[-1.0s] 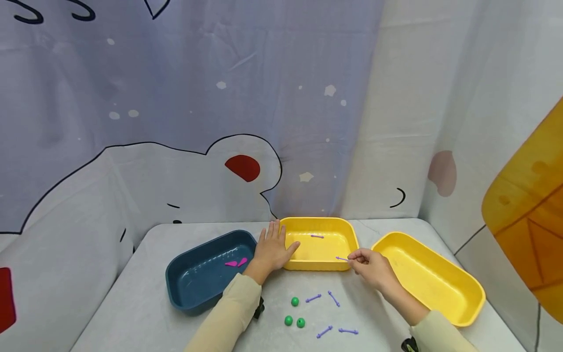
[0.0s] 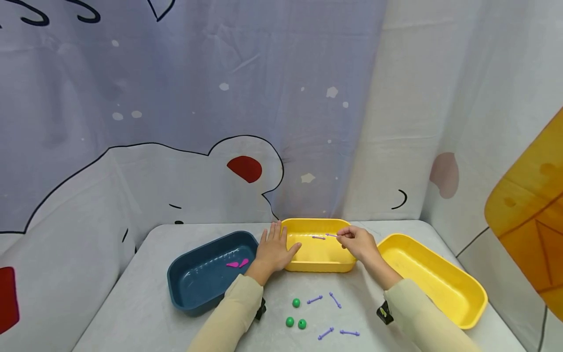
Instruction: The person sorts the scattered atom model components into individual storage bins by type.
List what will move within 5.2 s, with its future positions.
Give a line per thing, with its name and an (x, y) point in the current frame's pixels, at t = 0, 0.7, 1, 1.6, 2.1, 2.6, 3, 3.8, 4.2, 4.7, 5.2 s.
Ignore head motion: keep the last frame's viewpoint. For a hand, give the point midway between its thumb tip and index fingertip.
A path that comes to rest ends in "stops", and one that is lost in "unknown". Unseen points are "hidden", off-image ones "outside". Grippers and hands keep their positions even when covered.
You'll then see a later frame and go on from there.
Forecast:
purple bond stick: (333, 235) (330, 229) (331, 250) (331, 250) (331, 250) hidden hidden hidden hidden hidden hidden
right hand: (334, 236) (330, 229) (329, 227) (335, 234) (342, 251) (343, 267) (343, 280) (336, 298) (333, 302) (333, 304) (336, 299)

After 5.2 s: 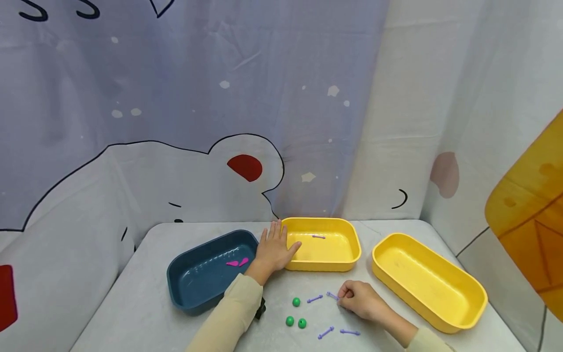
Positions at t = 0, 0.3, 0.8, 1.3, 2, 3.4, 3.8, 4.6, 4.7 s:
purple bond stick: (333, 296) (334, 287) (334, 269) (332, 245) (327, 234) stops
right hand: (336, 299) (338, 291) (336, 267) (334, 245) (327, 233) (324, 255) (320, 269) (319, 288) (318, 289)

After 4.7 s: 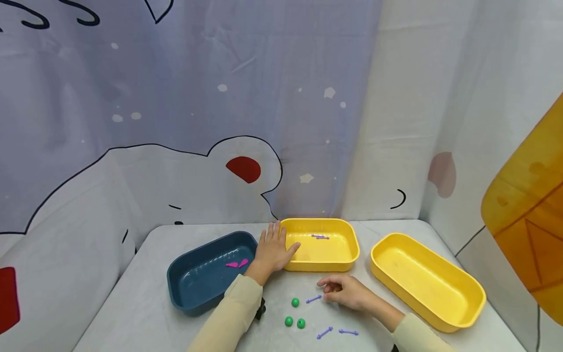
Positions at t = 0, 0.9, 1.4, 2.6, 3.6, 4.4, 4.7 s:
purple bond stick: (314, 299) (314, 298) (317, 296) (322, 258) (327, 238) (328, 248) (328, 248)
right hand: (317, 290) (314, 296) (317, 293) (325, 256) (330, 237) stops

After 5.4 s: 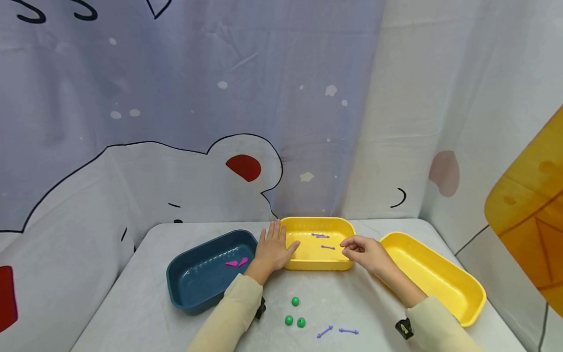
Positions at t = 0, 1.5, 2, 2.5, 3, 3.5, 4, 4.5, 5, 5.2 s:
purple bond stick: (348, 330) (348, 330) (348, 330) (349, 329) (350, 326) (348, 318) (345, 296) (341, 276) (335, 254) (332, 247)
right hand: (338, 249) (349, 317) (350, 329) (351, 330) (352, 326) (349, 317) (347, 296) (341, 275) (338, 254) (336, 246)

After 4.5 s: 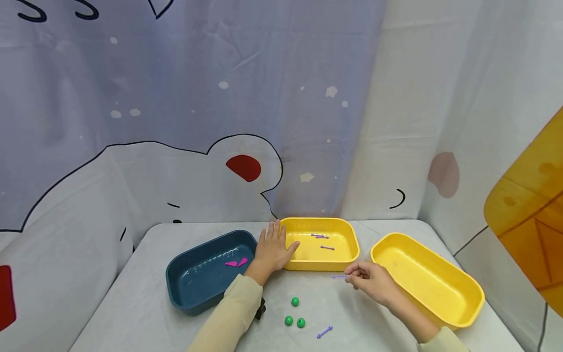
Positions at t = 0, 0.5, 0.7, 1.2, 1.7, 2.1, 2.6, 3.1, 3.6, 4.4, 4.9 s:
purple bond stick: (340, 276) (335, 254) (332, 248) (323, 236) (320, 230) (319, 230) (319, 239) stops
right hand: (341, 275) (338, 254) (336, 247) (328, 234) (323, 229) (321, 228) (318, 224) (323, 232) (326, 251) (326, 289) (326, 303)

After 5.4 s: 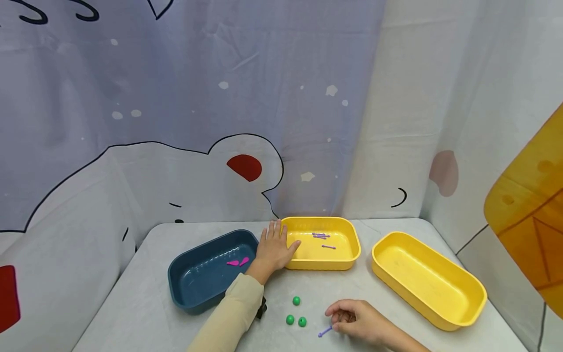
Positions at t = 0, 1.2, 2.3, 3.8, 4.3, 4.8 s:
purple bond stick: (325, 331) (327, 332) (327, 321) (328, 261) (323, 251) (320, 240)
right hand: (326, 319) (326, 328) (328, 315) (328, 259) (324, 250) (322, 238)

